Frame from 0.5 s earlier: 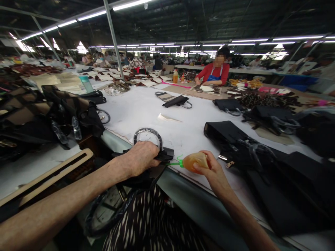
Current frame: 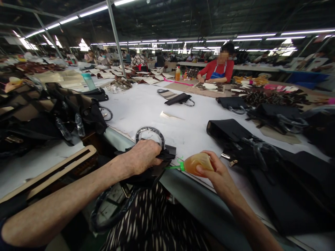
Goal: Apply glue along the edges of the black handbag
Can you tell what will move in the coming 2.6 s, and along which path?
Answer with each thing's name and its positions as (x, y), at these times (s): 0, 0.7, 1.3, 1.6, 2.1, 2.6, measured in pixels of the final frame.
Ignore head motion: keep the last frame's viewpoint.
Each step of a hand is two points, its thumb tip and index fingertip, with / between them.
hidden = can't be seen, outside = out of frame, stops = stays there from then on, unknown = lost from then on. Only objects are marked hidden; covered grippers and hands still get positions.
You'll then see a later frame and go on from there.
amber glue bottle with green nozzle: (197, 165) (197, 173) (196, 181) (198, 186) (198, 189) (196, 196)
right hand: (197, 166)/(201, 155) (197, 174)/(200, 163) (197, 182)/(200, 169) (200, 184)/(197, 177) (199, 184)/(196, 178) (198, 191)/(193, 184)

